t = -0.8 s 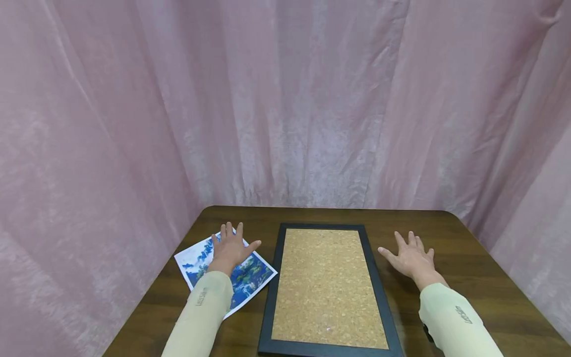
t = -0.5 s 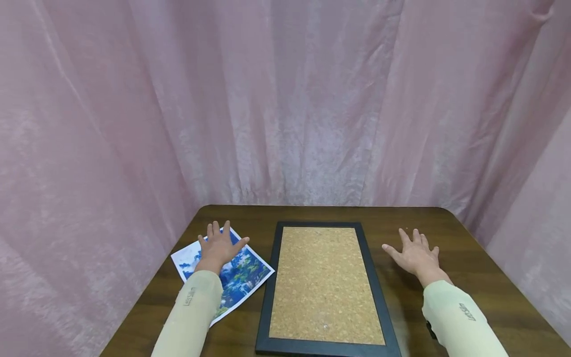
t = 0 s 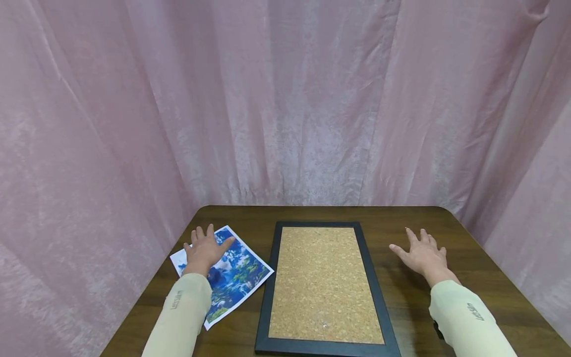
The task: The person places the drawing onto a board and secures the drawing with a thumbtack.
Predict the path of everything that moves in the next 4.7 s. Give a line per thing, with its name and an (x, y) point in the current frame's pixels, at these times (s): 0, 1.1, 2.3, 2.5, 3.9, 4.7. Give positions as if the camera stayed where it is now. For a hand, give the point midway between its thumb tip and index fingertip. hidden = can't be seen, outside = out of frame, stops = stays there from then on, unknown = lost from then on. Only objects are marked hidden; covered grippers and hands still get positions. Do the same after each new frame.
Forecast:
left hand: (219, 231) (196, 246) (184, 267) (184, 272) (188, 282) (189, 284)
right hand: (395, 237) (406, 238) (421, 238) (423, 237) (418, 254) (387, 241)

